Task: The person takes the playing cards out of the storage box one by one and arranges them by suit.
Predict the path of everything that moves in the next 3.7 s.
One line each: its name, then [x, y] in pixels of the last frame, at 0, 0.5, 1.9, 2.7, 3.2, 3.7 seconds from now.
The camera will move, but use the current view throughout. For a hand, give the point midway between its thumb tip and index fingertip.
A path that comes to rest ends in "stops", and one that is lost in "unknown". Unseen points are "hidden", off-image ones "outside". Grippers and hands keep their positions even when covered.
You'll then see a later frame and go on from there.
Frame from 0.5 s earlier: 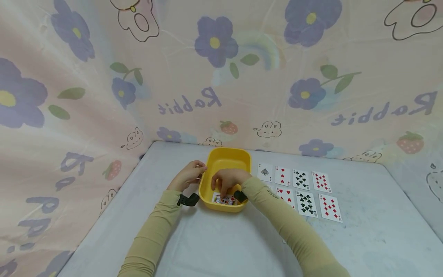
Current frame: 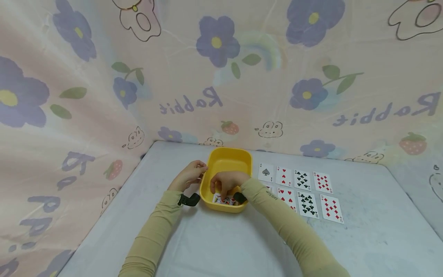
diamond face playing card: [226, 200] [229, 200] [251, 175] [319, 225] [340, 242] [341, 243]
right hand: [219, 197] [222, 197] [255, 164] [323, 212] [345, 228] [343, 228]

